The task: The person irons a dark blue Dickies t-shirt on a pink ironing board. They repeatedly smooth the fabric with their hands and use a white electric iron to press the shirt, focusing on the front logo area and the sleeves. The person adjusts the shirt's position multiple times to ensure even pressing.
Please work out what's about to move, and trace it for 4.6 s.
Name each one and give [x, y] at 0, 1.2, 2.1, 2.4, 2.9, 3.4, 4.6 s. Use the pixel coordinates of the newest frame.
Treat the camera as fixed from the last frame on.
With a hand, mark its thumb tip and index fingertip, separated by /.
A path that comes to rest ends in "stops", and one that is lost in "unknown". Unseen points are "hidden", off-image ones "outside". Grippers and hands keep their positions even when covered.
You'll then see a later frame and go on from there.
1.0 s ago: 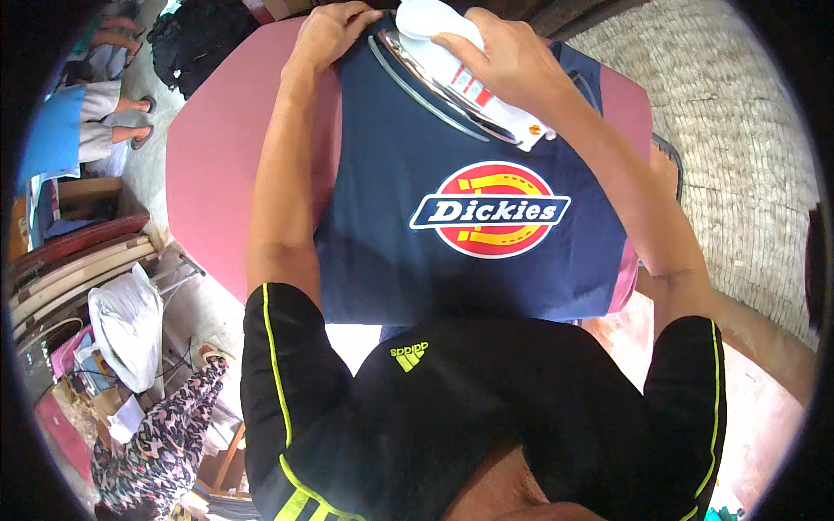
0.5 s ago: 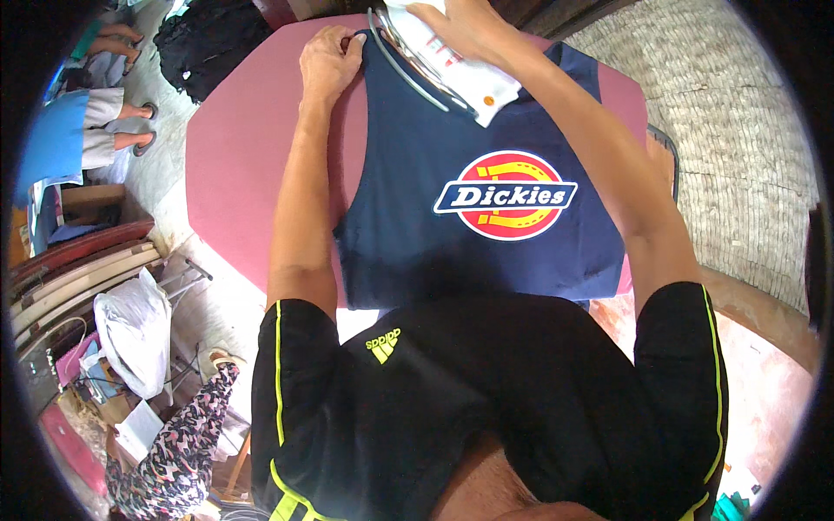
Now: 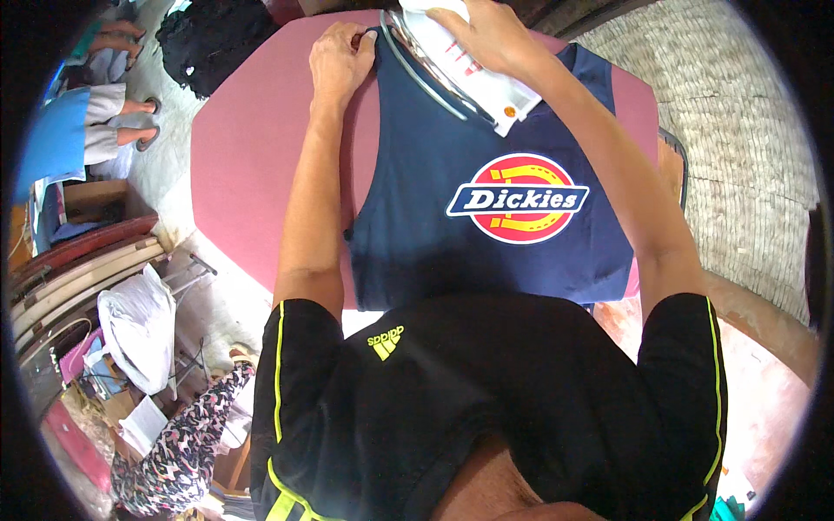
white electric iron: [461, 65] [443, 73] [361, 226] [332, 271] [507, 242] [533, 316] [459, 284]
left hand: [370, 33]/[364, 32] [344, 215]/[337, 228] [360, 282]/[333, 278] [352, 291]/[333, 295] [350, 258]/[332, 250] [373, 214]/[356, 208] [376, 221]/[373, 205]
right hand: [429, 7]/[459, 14] [450, 53]/[445, 34] [369, 216]/[355, 185] [325, 279]/[316, 240] [507, 249]/[522, 209] [546, 317]/[557, 304] [460, 308]/[481, 271]

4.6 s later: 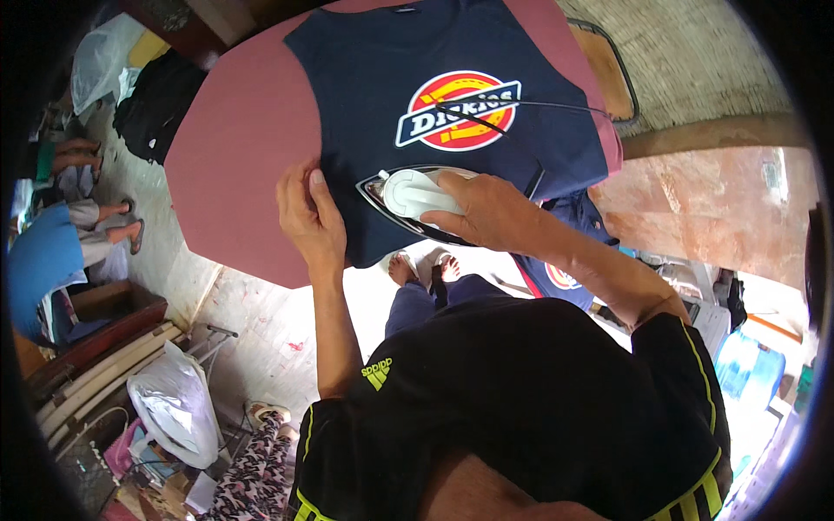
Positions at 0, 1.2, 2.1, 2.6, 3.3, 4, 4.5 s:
white electric iron: [424, 202] [598, 269] [564, 144] [546, 166] [595, 154] [558, 87] [513, 33]
left hand: [323, 172]/[317, 163] [509, 133]/[514, 98] [508, 96]/[509, 65] unknown
right hand: [432, 222]/[442, 185] [623, 268]/[610, 268] [573, 130]/[580, 136] [562, 158]/[567, 170] [619, 138]/[623, 144] [562, 65]/[571, 63] [498, 0]/[504, 2]

